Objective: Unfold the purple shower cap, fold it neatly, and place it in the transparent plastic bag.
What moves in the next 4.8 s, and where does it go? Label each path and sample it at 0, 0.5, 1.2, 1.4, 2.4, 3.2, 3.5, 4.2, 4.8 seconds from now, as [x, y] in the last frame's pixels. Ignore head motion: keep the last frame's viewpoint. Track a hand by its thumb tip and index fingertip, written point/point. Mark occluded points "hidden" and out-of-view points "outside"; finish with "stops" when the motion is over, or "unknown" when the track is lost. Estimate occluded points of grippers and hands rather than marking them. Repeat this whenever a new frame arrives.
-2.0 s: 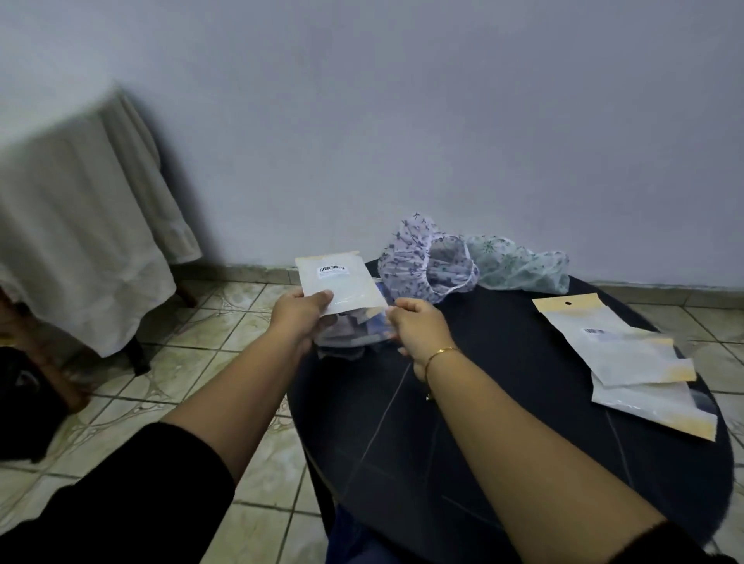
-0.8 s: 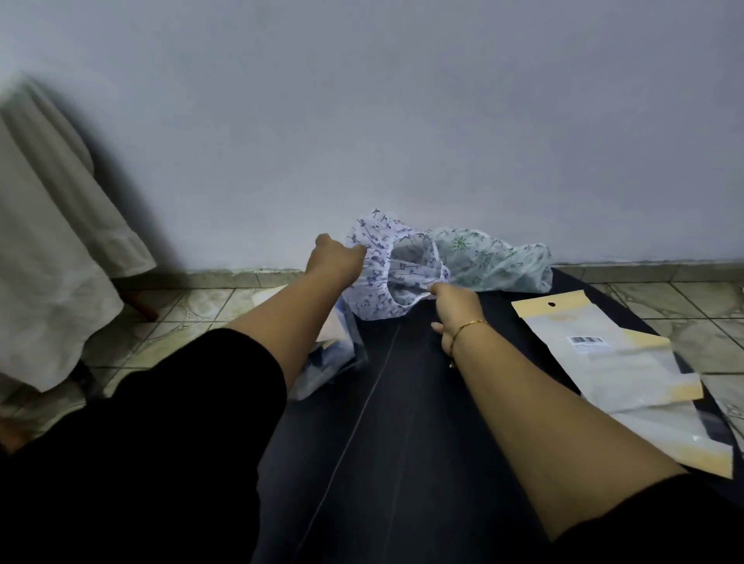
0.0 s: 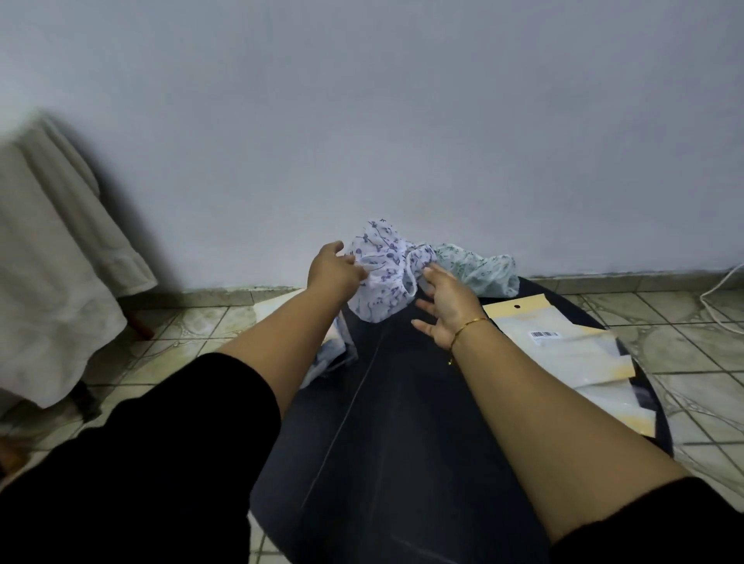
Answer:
purple patterned shower cap: [386, 271] [429, 376] [415, 424] [388, 412] [394, 431] [417, 460] [419, 466] [459, 532] [456, 501]
left hand: [365, 274]/[338, 247] [396, 333]/[395, 377] [357, 395]/[356, 424] [334, 394]/[338, 420] [337, 393]/[344, 406] [305, 410]/[311, 433] [303, 419]/[309, 431] [372, 491]/[365, 480] [350, 425]/[358, 441]
right hand: [425, 270]/[421, 262] [469, 363]/[468, 365] [509, 398]/[505, 409] [517, 407]/[509, 424] [486, 407]/[482, 419] [520, 399]/[530, 395] [527, 415]/[533, 408] [536, 445]/[558, 509] [542, 430]/[519, 450]

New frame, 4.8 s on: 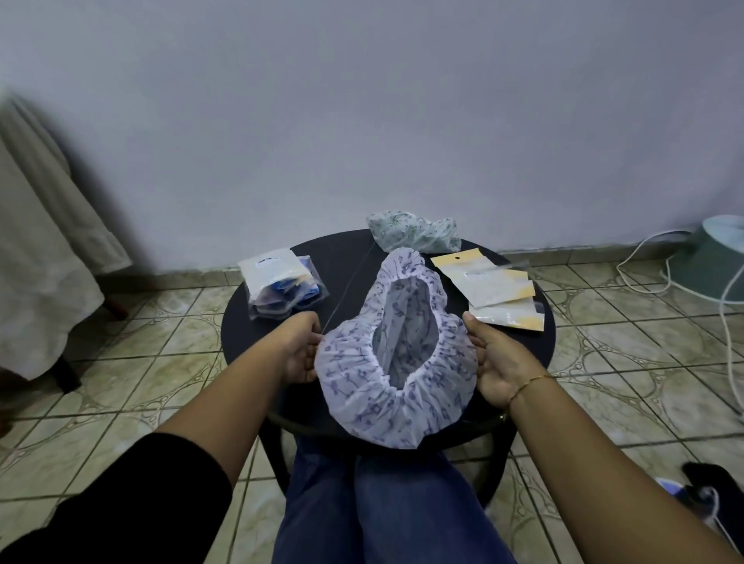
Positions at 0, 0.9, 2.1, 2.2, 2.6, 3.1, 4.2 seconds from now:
purple patterned shower cap: [398, 355] [388, 358] [394, 366] [396, 364] [393, 365] [382, 357] [391, 352]
left hand: [324, 331]/[330, 343] [305, 347]/[297, 337] [330, 323]/[327, 343] [328, 329]/[326, 343] [333, 317]/[325, 341] [296, 315]/[290, 349] [343, 348]/[343, 365]
right hand: [458, 315]/[443, 331] [479, 323]/[470, 335] [456, 330]/[462, 342] [463, 336]/[466, 344] [460, 327]/[466, 349] [470, 322]/[469, 344] [493, 320]/[488, 351]

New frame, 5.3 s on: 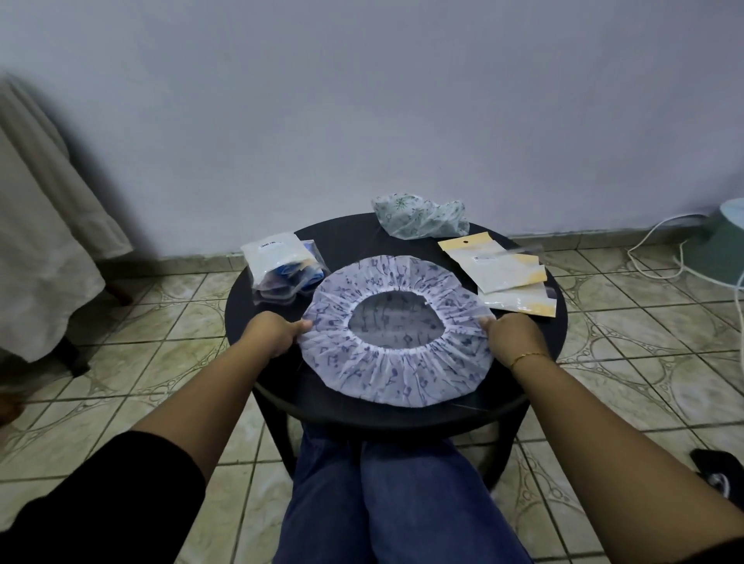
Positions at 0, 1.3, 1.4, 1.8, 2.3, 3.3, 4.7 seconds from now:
purple patterned shower cap: [395, 330] [394, 332] [393, 333] [384, 337] [401, 344] [388, 356] [390, 315]
left hand: [312, 323]/[285, 347] [298, 344]/[302, 326] [297, 346]/[302, 327] [328, 351]/[295, 339] [347, 335]/[323, 365] [311, 342]/[311, 318] [309, 314]/[293, 342]
right hand: [481, 313]/[492, 338] [485, 334]/[498, 347] [487, 332]/[495, 343] [464, 323]/[478, 366] [467, 323]/[499, 306] [473, 338]/[471, 321] [464, 324]/[477, 340]

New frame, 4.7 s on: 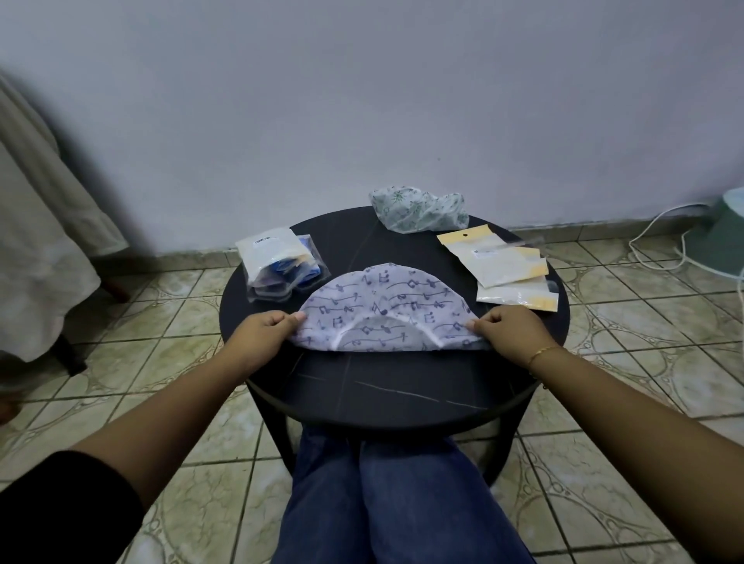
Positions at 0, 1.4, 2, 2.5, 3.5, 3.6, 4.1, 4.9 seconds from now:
purple patterned shower cap: [388, 312] [392, 316] [383, 319] [380, 315] [378, 310] [375, 311] [367, 304] [371, 309]
left hand: [304, 311]/[289, 340] [389, 332]/[375, 293] [371, 308]/[354, 277] [350, 300]/[352, 287] [367, 331]/[367, 298] [361, 325]/[359, 296] [379, 330]/[356, 312] [394, 360]/[390, 365]
right hand: [464, 320]/[477, 336] [398, 334]/[411, 297] [394, 315]/[401, 296] [394, 320]/[399, 292] [388, 297]/[393, 282] [395, 293]/[391, 279] [389, 318]/[374, 317] [400, 363]/[397, 361]

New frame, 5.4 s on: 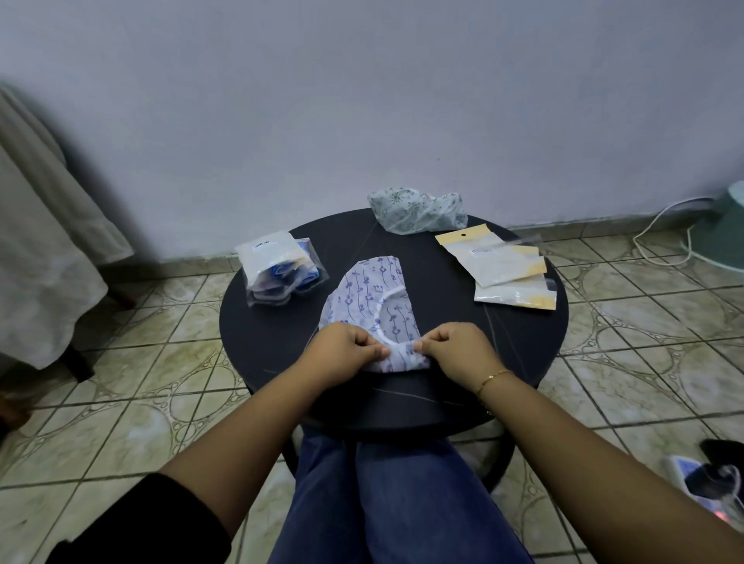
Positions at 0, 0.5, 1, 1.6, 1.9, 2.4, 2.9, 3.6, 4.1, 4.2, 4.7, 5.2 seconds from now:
left hand: [389, 350]/[381, 358] [393, 356]/[376, 356] [391, 355]/[377, 357] [389, 354]/[374, 364] [386, 342]/[358, 361] [384, 342]/[374, 339] [376, 343]/[376, 339] [373, 345]/[356, 335] [365, 329]/[346, 342] [365, 329]/[343, 343] [368, 330]/[349, 343] [376, 346]/[380, 331]
right hand: [413, 344]/[416, 351] [417, 338]/[420, 341] [417, 375]/[395, 344] [409, 362]/[398, 335] [409, 341]/[407, 337] [407, 336]/[410, 328] [413, 358]/[399, 351] [408, 327]/[416, 338] [411, 317]/[415, 332] [412, 316]/[416, 332] [415, 324]/[419, 319] [416, 349]/[410, 325]

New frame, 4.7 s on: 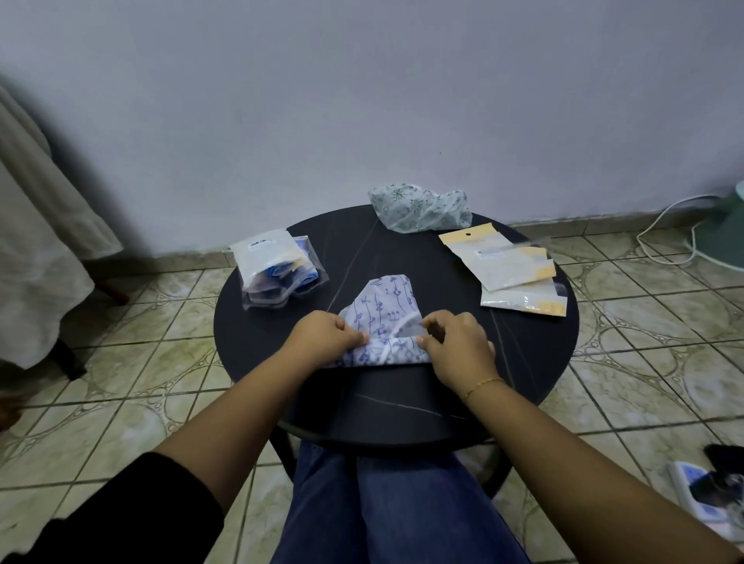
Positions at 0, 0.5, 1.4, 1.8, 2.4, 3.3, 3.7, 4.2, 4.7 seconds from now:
purple patterned shower cap: [382, 326] [387, 323] [394, 330] [390, 334] [397, 332] [397, 329] [400, 332] [398, 335] [399, 329]
left hand: [369, 336]/[350, 350] [378, 354]/[382, 337] [388, 345]/[366, 343] [384, 336]/[360, 346] [388, 336]/[405, 305] [395, 358]/[380, 339] [392, 335]/[378, 343] [406, 352]/[394, 323] [391, 323]/[390, 319]
right hand: [419, 331]/[422, 325] [420, 357]/[413, 331] [420, 337]/[421, 348] [415, 325]/[439, 356] [416, 346]/[414, 348] [421, 349]/[407, 327] [424, 320]/[422, 322] [412, 341]/[411, 316] [399, 338]/[401, 324]

